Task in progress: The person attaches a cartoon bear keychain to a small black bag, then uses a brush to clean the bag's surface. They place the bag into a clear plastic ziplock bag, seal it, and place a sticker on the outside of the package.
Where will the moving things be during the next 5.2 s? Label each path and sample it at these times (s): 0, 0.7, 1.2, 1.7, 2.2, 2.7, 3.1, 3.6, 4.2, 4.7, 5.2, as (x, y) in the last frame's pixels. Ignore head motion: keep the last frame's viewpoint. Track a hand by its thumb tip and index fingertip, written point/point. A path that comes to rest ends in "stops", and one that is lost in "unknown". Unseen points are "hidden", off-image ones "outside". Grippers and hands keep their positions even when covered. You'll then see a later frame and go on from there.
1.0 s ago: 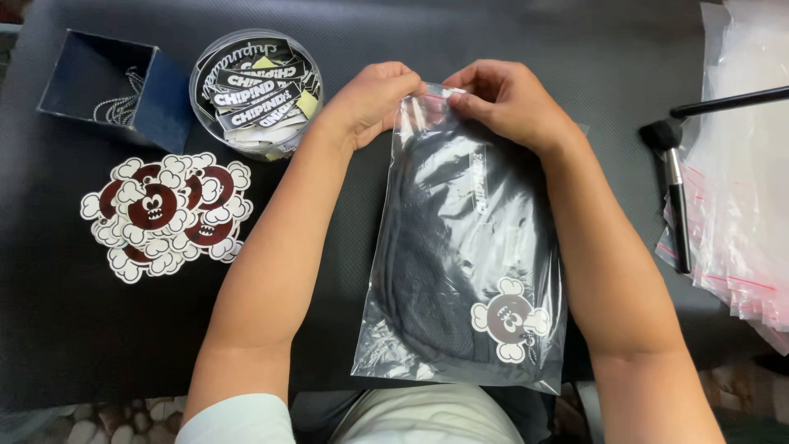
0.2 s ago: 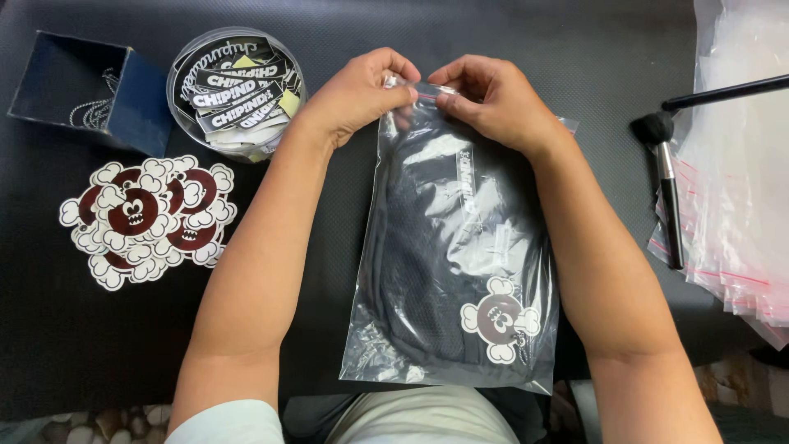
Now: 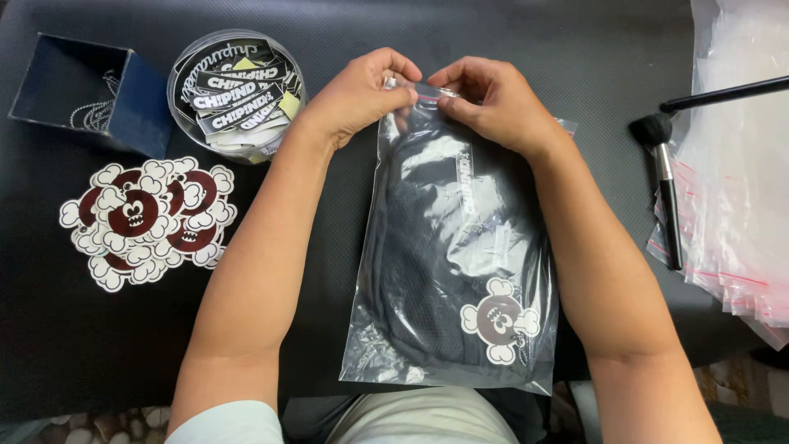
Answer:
left hand: (413, 97)/(418, 83) (416, 93)/(414, 104) (415, 95)/(415, 103) (413, 97)/(417, 102) (418, 93)/(413, 107) (422, 93)/(413, 105) (422, 93)/(416, 97) (423, 93)/(412, 102) (410, 90)/(402, 94) (398, 83)/(396, 86) (419, 101)/(435, 82)
right hand: (438, 102)/(432, 86) (439, 103)/(433, 86) (438, 99)/(434, 88) (439, 101)/(434, 85) (442, 100)/(434, 83) (444, 98)/(441, 80) (434, 90)/(435, 99) (435, 100)/(439, 107) (436, 97)/(441, 103) (438, 100)/(440, 103) (452, 101)/(445, 99)

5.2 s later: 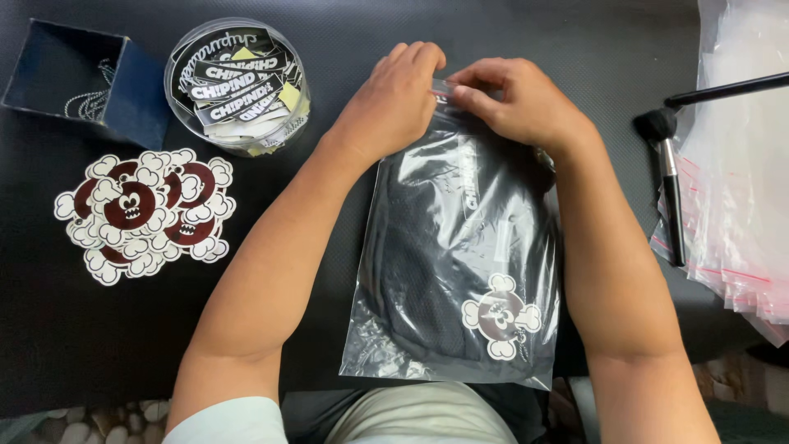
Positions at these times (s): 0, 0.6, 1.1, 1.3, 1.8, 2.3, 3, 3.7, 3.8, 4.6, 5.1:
left hand: (421, 93)/(438, 74) (439, 91)/(433, 93) (434, 93)/(434, 97) (437, 92)/(432, 98) (435, 89)/(428, 94) (441, 86)/(429, 83) (437, 96)/(437, 101) (446, 93)/(437, 102) (442, 94)/(438, 102) stops
right hand: (455, 94)/(447, 92) (477, 102)/(466, 87) (473, 102)/(465, 87) (472, 102)/(464, 89) (475, 94)/(470, 72) (461, 94)/(459, 75) (474, 96)/(467, 89) (470, 95)/(470, 101) (470, 95)/(470, 101) (474, 98)/(474, 101) (475, 88)/(469, 96)

